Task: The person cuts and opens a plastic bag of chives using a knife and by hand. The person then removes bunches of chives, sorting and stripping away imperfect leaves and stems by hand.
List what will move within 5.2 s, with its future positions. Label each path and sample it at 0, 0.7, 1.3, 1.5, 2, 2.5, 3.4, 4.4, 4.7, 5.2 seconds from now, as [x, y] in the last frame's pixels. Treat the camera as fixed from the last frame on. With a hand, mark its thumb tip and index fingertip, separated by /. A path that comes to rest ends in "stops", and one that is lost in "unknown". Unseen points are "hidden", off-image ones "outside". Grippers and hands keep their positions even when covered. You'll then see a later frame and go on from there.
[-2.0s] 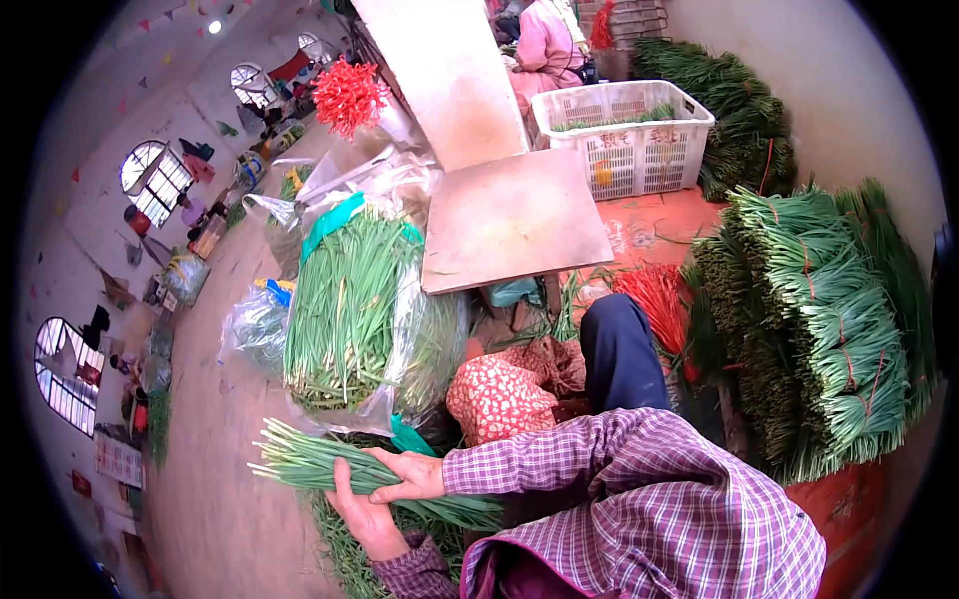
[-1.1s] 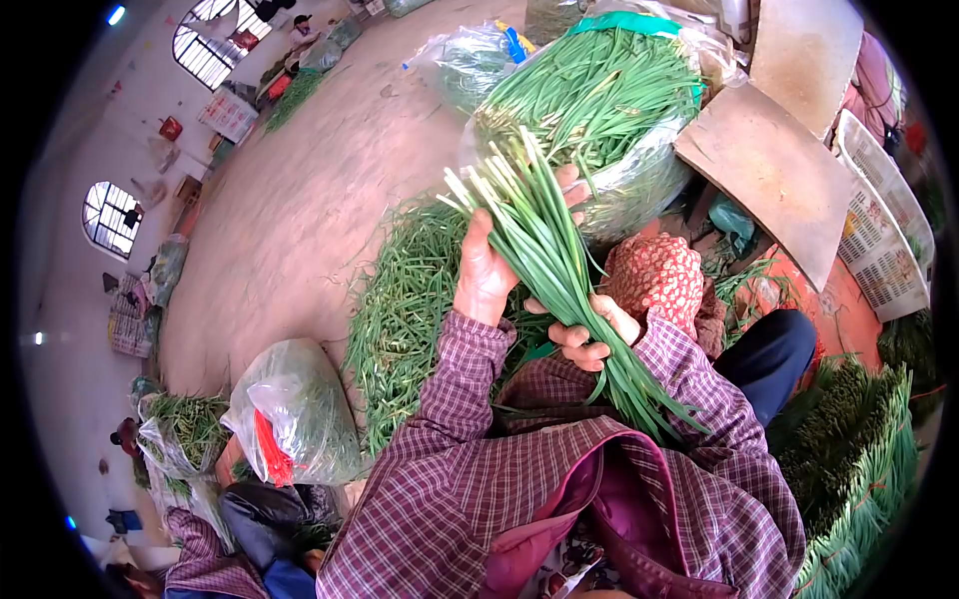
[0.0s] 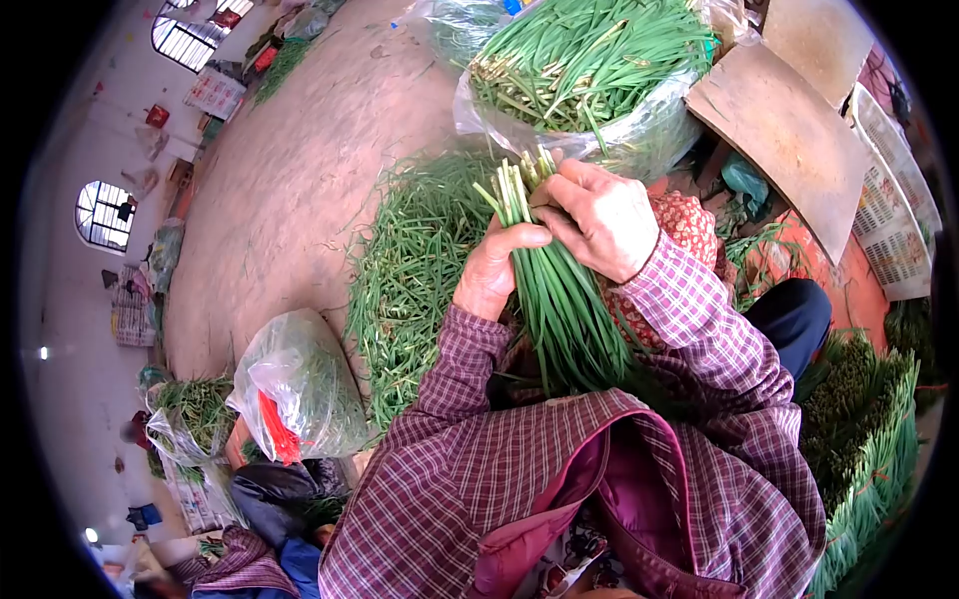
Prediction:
bunch of green chives: [554, 282] [555, 289] [478, 262] [392, 220] [375, 221] [382, 228] [414, 229] [386, 223] stops
left hand: [538, 235]/[551, 190] [531, 230]/[554, 203] [386, 174]/[396, 146] [268, 172]/[268, 157] [270, 186]/[266, 167] [285, 193]/[281, 166] [358, 177]/[353, 144] [282, 173]/[280, 159] [277, 166]/[282, 159] [239, 199]/[240, 201]
right hand: [550, 216]/[551, 198] [531, 207]/[542, 194] [582, 77]/[566, 92] [632, 95]/[602, 113] [435, 211]/[433, 200] [437, 216]/[444, 212] [421, 181]/[427, 169] [450, 230]/[458, 198] [438, 204]/[444, 194] [508, 208]/[505, 203]

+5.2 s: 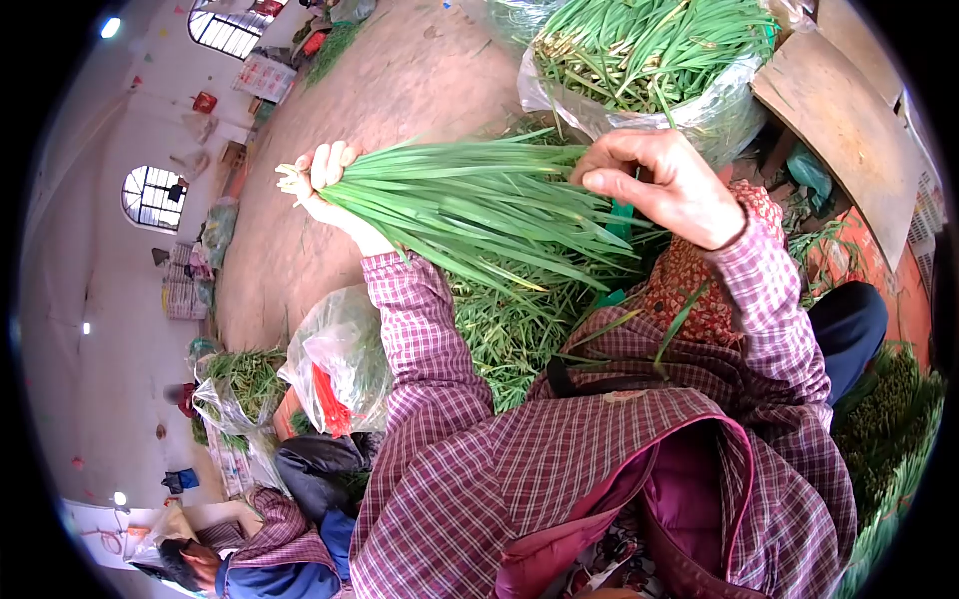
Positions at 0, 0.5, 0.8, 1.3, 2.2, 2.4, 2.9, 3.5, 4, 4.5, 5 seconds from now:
bunch of green chives: [457, 202] [464, 206] [463, 210] [468, 211] [469, 193] [470, 185] [476, 161] [478, 149] [495, 144] [512, 114] [505, 115]
left hand: [296, 171]/[298, 173] [305, 166]/[308, 169] [295, 181]/[296, 181] [297, 179]/[298, 179] [310, 157]/[315, 161] [317, 155]/[324, 162] [339, 128]/[348, 141] [364, 111]/[365, 119] [383, 89]/[380, 97] [403, 58]/[400, 66] [376, 66]/[382, 80]
right hand: [588, 183]/[583, 178] [540, 167]/[543, 152] [605, 166]/[599, 175] [559, 179]/[567, 163] [584, 185]/[588, 177] [623, 186]/[618, 201] [548, 228]/[557, 213] [554, 197]/[542, 195] [602, 157]/[598, 159] [522, 183]/[553, 167] [512, 262]/[524, 238]

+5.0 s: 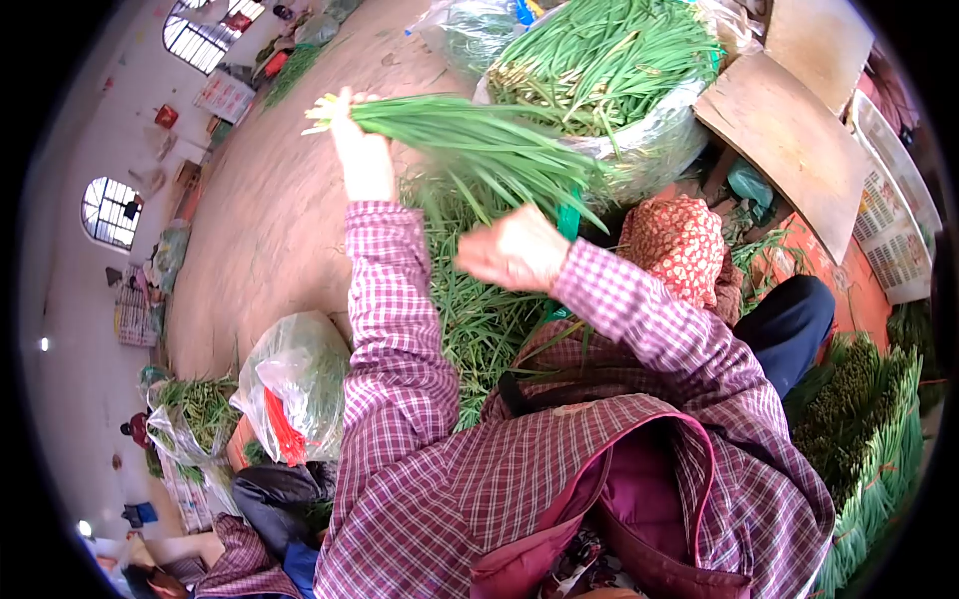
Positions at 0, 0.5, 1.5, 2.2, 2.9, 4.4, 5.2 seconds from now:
bunch of green chives: [457, 139] [459, 126] [517, 203] [515, 222] [530, 231] [492, 212] [429, 142]
left hand: [342, 88]/[346, 101] [393, 61]/[389, 67] [437, 95]/[478, 68] [489, 119]/[498, 107] [523, 136]/[531, 122] [425, 107]/[434, 108] [355, 70]/[355, 79]
right hand: [462, 276]/[473, 254] [468, 185]/[482, 64] [510, 204]/[479, 208] [542, 119]/[549, 105] [526, 98]/[522, 103] [574, 116]/[550, 137] [452, 169]/[478, 159]

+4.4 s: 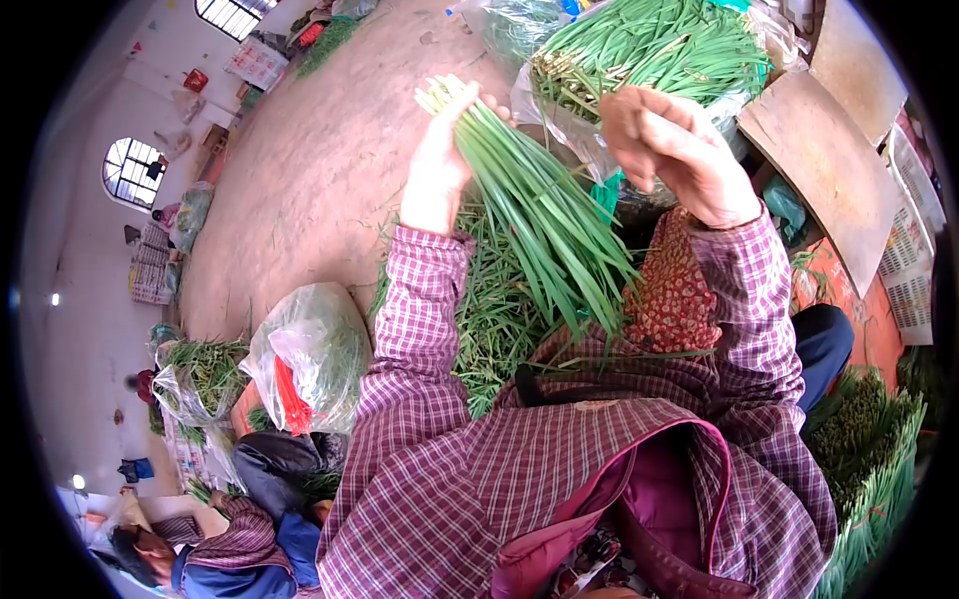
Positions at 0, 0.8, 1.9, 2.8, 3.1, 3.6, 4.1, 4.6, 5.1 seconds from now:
bunch of green chives: [532, 202] [473, 124] [484, 103] [477, 136] [471, 141] [647, 136] [723, 190] [699, 191] [718, 180]
left hand: [473, 88]/[482, 90] [402, 42]/[401, 51] [296, 44]/[326, 59] [301, 74]/[325, 92] [294, 78]/[319, 91] [809, 59]/[775, 63] [797, 158]/[790, 141] [774, 170]/[764, 143] [786, 145]/[774, 131]
right hand: [641, 117]/[610, 134] [498, 154]/[526, 147] [640, 200]/[652, 181] [625, 142]/[636, 131] [724, 139]/[708, 137] [671, 230]/[741, 127] [853, 360]/[853, 360] [799, 338]/[803, 339] [870, 354]/[866, 355]

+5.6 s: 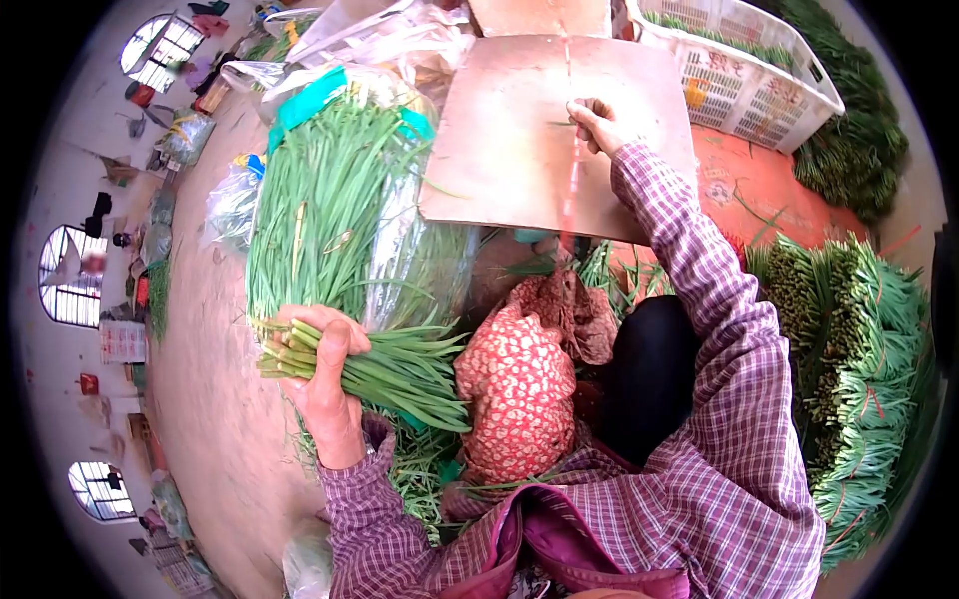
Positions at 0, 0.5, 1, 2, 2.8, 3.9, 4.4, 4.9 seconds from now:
bunch of green chives: [372, 367] [347, 378] [330, 384] [467, 123] [586, 158] stops
red tie strip: [574, 157] [623, 141] [527, 223] [582, 156] stops
bunch of untrimmed green chives: hidden hidden hidden hidden hidden [333, 293] [350, 273] [261, 269]
left hand: [341, 323]/[326, 327] [312, 341]/[300, 343] [282, 350]/[275, 354] [393, 227]/[353, 138] [332, 379]/[299, 377] [351, 369]/[339, 366] [355, 373]/[339, 366] [276, 423]/[246, 415]
right hand: [565, 106]/[569, 114] [604, 69]/[603, 74] [481, 179]/[481, 174] [549, 143]/[505, 65] [340, 322]/[289, 318] [377, 328]/[307, 312] [357, 294]/[321, 279] [163, 183]/[170, 175]

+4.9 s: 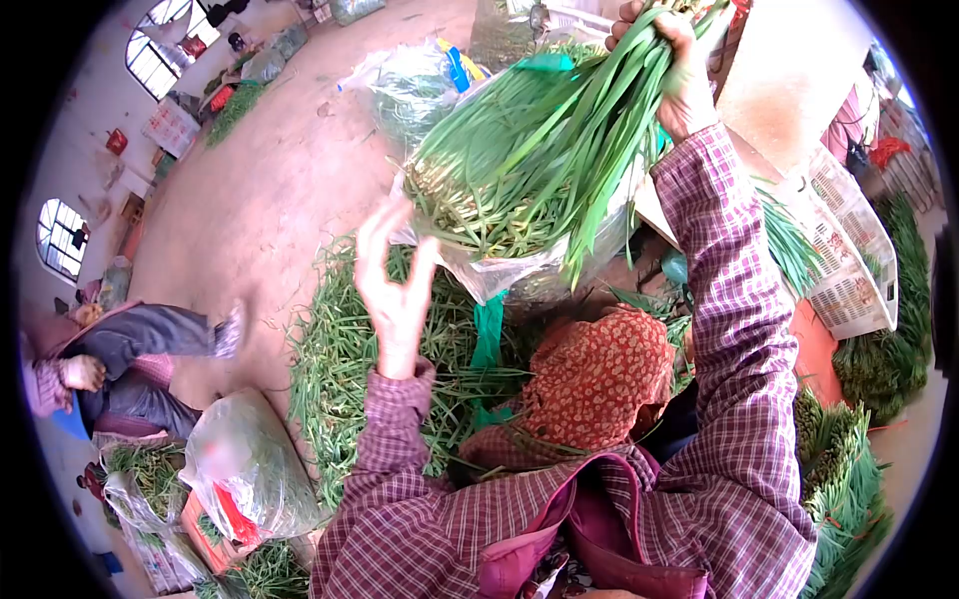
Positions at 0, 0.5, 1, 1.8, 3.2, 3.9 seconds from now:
bunch of untrimmed green chives: [622, 120] [535, 276] [501, 282] [387, 272] [534, 106] [566, 145]
left hand: [433, 243]/[406, 210] [472, 347]/[577, 309] [488, 351]/[506, 309] [385, 355]/[379, 344] [559, 115]/[544, 110] [574, 137]/[543, 121]
right hand: [660, 14]/[643, 11] [607, 118]/[561, 100] [593, 138]/[549, 113] [635, 168]/[625, 180] [655, 315]/[659, 306] [669, 307]/[672, 302]

